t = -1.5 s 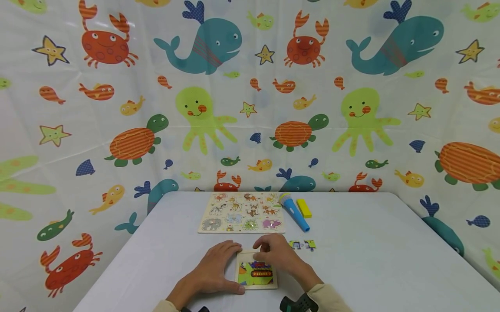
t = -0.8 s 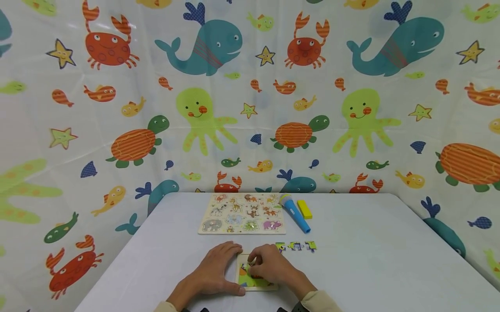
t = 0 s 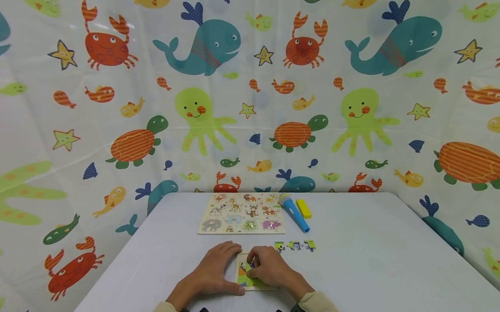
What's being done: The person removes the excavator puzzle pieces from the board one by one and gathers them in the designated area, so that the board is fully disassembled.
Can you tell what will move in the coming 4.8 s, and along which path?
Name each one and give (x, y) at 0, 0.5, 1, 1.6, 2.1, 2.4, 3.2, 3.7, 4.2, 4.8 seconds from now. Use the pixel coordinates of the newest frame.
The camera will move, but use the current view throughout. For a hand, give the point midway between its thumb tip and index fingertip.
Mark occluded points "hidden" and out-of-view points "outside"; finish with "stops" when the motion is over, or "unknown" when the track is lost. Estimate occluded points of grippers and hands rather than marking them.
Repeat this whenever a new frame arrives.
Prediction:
green puzzle piece with excavator bucket: (245, 269) (244, 267) (243, 267) (246, 263) (252, 258) (257, 257) (275, 252) (279, 254) stops
right hand: (242, 271) (242, 270) (240, 269) (243, 261) (250, 256) (254, 256) (271, 249) (276, 252) (278, 254) (279, 255)

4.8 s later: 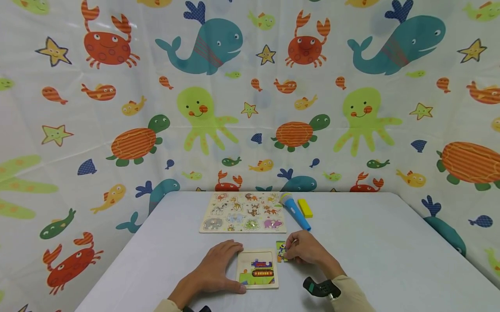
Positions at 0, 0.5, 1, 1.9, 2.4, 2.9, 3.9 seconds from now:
right hand: (280, 254) (281, 255) (282, 256) (280, 257) (280, 258) (281, 260) (268, 257)

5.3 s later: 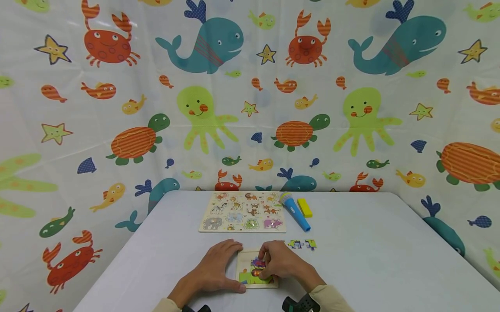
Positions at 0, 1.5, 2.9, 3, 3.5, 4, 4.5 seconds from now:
puzzle piece with purple excavator body: (257, 265) (258, 261) (294, 254) stops
right hand: (255, 271) (254, 259) (291, 252) (292, 251) stops

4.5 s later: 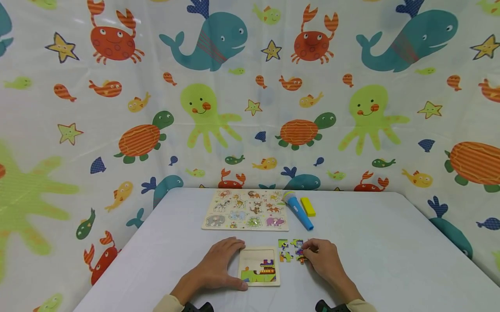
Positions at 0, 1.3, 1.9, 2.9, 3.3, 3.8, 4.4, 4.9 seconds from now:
right hand: (299, 251) (299, 258) (300, 256) (260, 267) (260, 269) (261, 268) (260, 267) (259, 264)

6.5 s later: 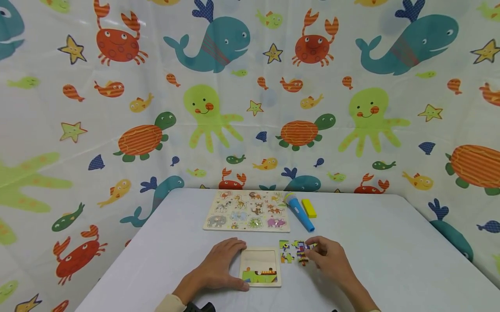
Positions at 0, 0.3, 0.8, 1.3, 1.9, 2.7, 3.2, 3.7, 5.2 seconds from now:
puzzle piece with excavator rear and track: (304, 249) (309, 250) (314, 253) (315, 255) (315, 257) (315, 256) (314, 257) hidden (317, 257)
right hand: (301, 248) (307, 249) (313, 250) (315, 252) (317, 257) (317, 258) (316, 255) (299, 253) (245, 278)

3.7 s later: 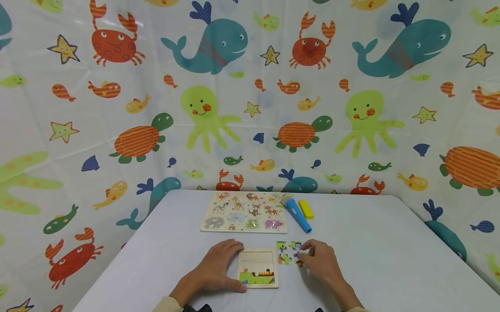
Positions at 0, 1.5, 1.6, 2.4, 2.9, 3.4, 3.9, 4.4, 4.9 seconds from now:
green corner puzzle piece with blue patch: (246, 278) (246, 278) (246, 278) (246, 277) (246, 276) (244, 277) (245, 274) (253, 268) (267, 265)
right hand: (296, 254) (243, 279) (242, 280) (243, 279) (243, 277) (241, 274) (243, 270) (250, 264) (264, 262)

